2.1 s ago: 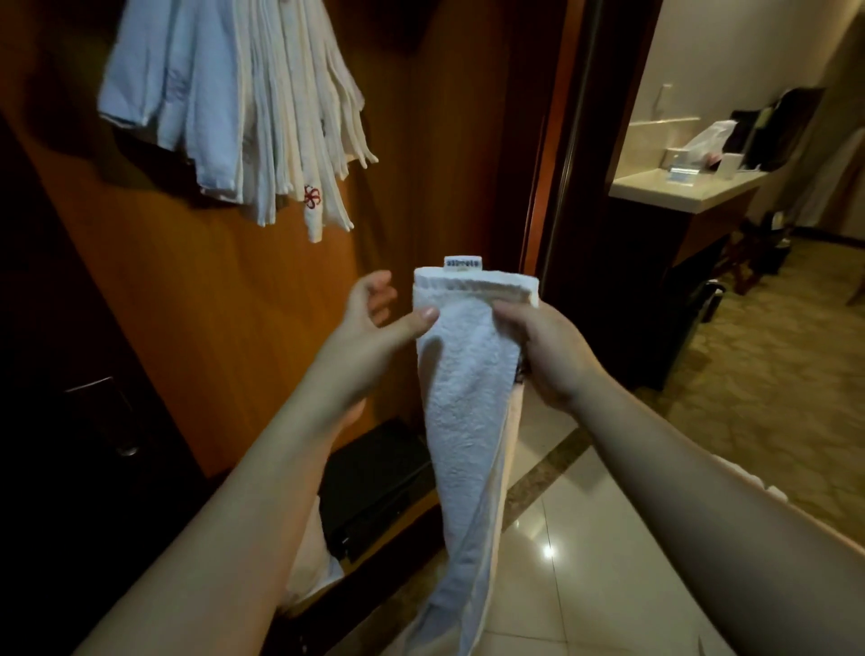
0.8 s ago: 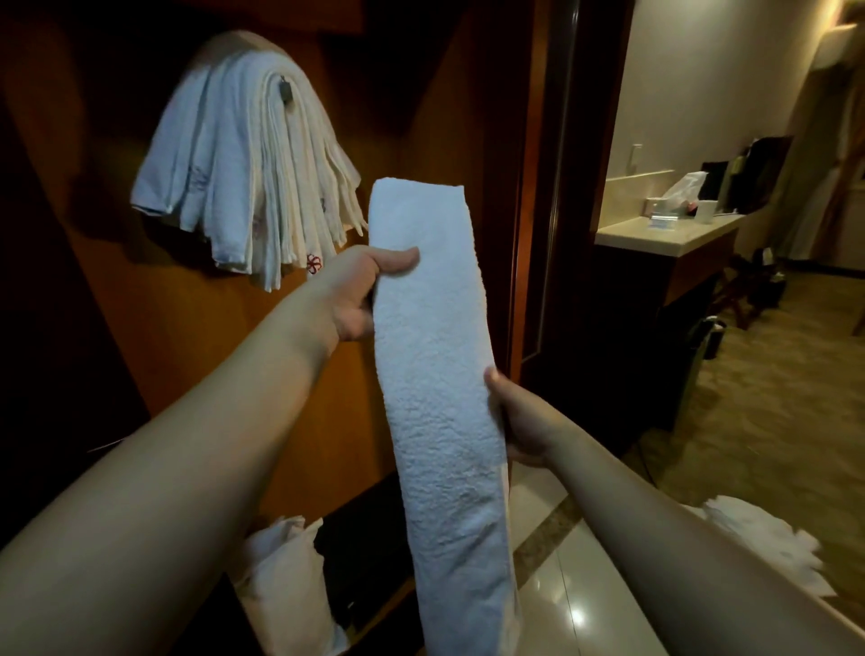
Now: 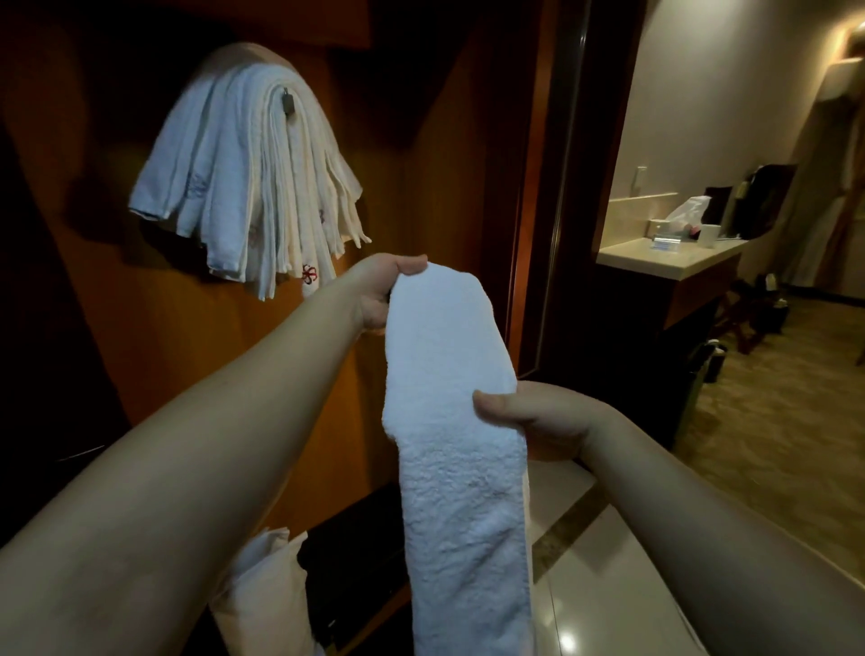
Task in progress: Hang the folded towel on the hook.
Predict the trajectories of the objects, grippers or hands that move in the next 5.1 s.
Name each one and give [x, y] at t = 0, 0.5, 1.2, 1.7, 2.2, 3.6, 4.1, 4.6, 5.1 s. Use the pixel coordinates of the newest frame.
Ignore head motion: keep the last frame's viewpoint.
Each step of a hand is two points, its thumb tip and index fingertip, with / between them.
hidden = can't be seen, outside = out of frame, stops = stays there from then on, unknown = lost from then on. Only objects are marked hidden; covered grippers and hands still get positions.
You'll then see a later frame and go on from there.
white towel with red flower logo: [453, 406] [467, 304] [396, 171] [325, 143] [277, 116] hidden [259, 40] [256, 44] [246, 44]
left hand: [429, 266]/[436, 279] [448, 328]/[455, 337] [410, 243]/[447, 256] [316, 172]/[331, 201] [170, 69]/[241, 141] unknown
right hand: [469, 402]/[432, 411] [501, 246]/[467, 261] [395, 114]/[399, 154] [355, 61]/[363, 100] [344, 76]/[369, 129] unknown

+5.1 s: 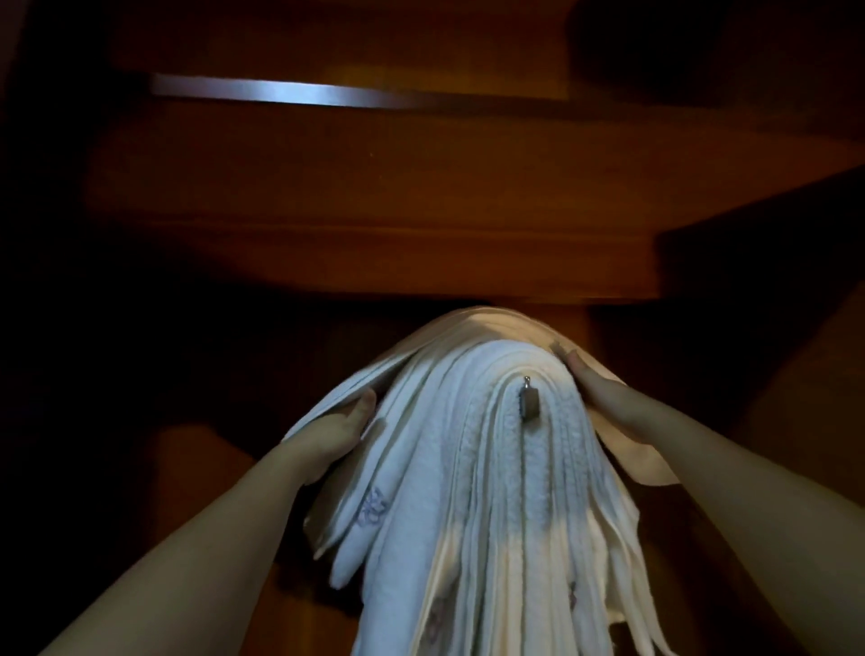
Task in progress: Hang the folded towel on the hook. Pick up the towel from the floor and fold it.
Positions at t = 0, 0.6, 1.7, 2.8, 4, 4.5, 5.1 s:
left hand: [375, 386]/[380, 420] [364, 492]/[383, 513] unknown
right hand: [565, 341]/[543, 343] [640, 446]/[618, 478] unknown

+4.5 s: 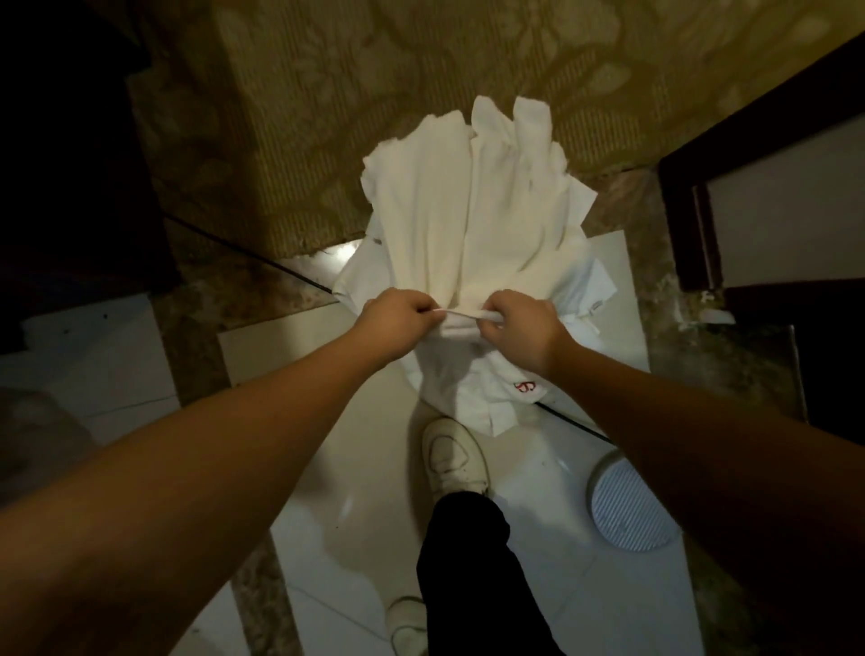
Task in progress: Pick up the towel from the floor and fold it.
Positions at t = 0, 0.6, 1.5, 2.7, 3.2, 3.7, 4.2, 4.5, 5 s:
white towel with dark blue flower logo: [439, 257] [523, 446] hidden hidden hidden hidden hidden hidden hidden
left hand: [442, 311]/[439, 323] [326, 327]/[319, 382] unknown
right hand: [481, 318]/[485, 320] [715, 293]/[698, 315] unknown

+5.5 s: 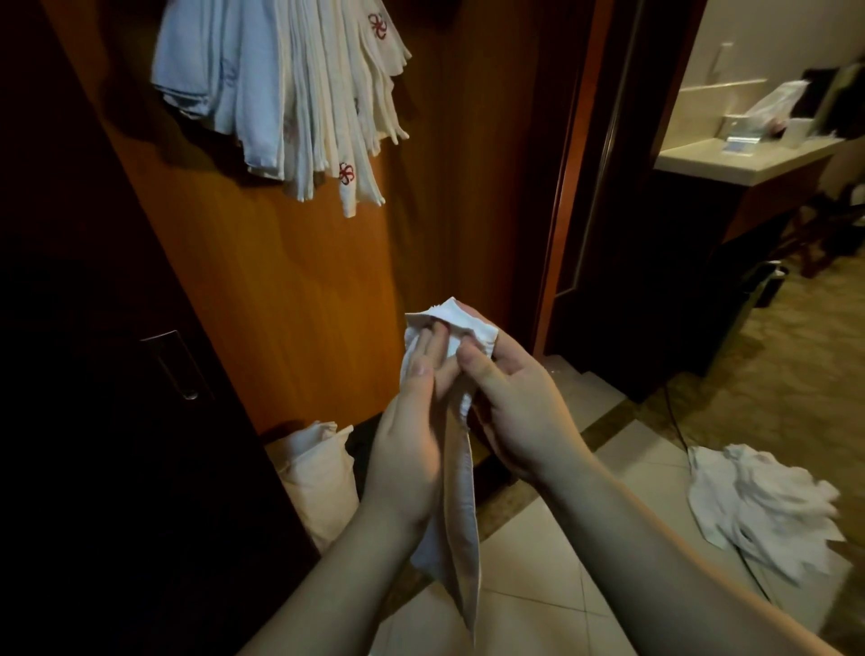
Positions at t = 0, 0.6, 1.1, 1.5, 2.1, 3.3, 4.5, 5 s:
white towel with dark blue flower logo: [456, 473] [456, 472] [468, 446] [444, 426] [456, 433] [420, 499] [422, 515] [428, 510]
left hand: [441, 364]/[453, 325] [426, 389]/[425, 371] [359, 336]/[352, 327] [352, 329]/[343, 267] [364, 320]/[347, 313] [366, 401]/[378, 403] [340, 412]/[366, 411] unknown
right hand: [455, 339]/[445, 305] [484, 273]/[458, 287] [554, 275]/[537, 307] [539, 272]/[517, 294] [560, 253]/[532, 270] [481, 402]/[464, 398] [510, 392]/[473, 396] unknown

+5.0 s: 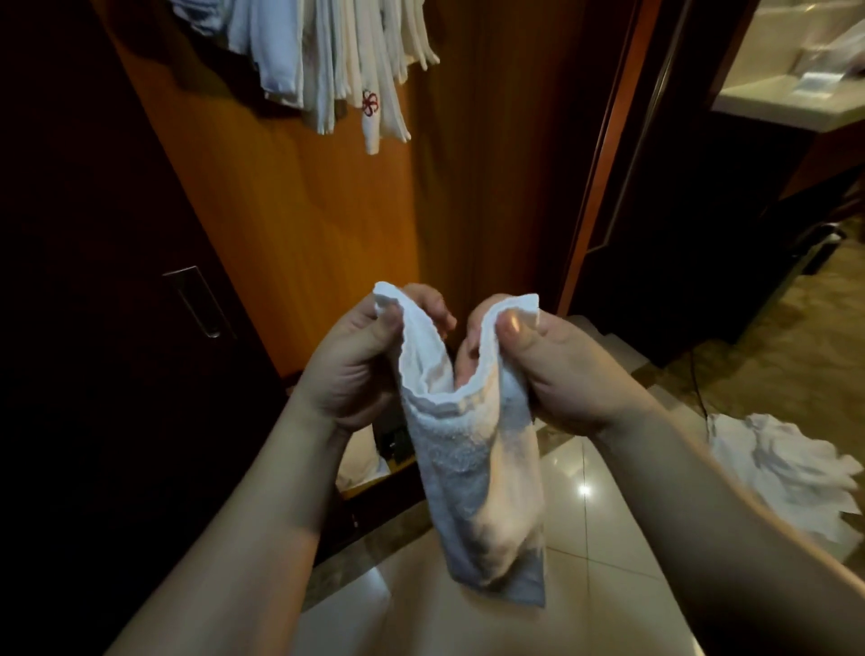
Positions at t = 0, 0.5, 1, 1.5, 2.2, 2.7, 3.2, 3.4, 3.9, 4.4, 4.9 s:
white towel with dark blue flower logo: [449, 452] [461, 443] [473, 418] [441, 428] [481, 363] [459, 362] [454, 354] [465, 350] [490, 236] [485, 241] [476, 243]

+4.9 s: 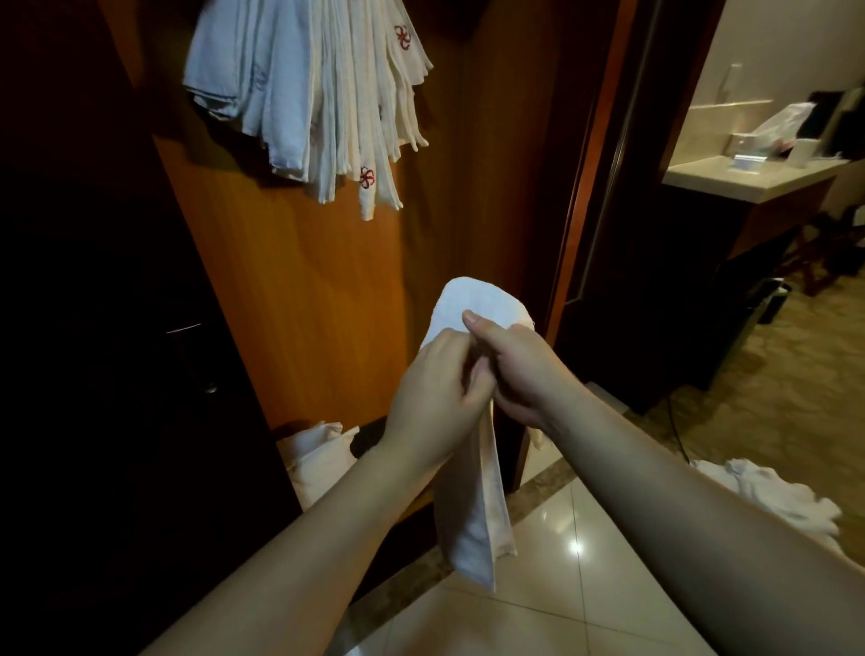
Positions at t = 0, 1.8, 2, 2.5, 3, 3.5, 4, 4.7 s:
white towel with dark blue flower logo: [473, 304] [381, 141] [372, 101] [379, 11] outside outside outside outside
left hand: [492, 360]/[488, 353] [297, 136]/[346, 129] [293, 93]/[328, 83] outside outside outside outside [286, 32]/[314, 55]
right hand: [458, 316]/[448, 334] [422, 94]/[434, 116] [424, 56]/[432, 94] outside/[448, 31] outside outside outside outside/[384, 30]

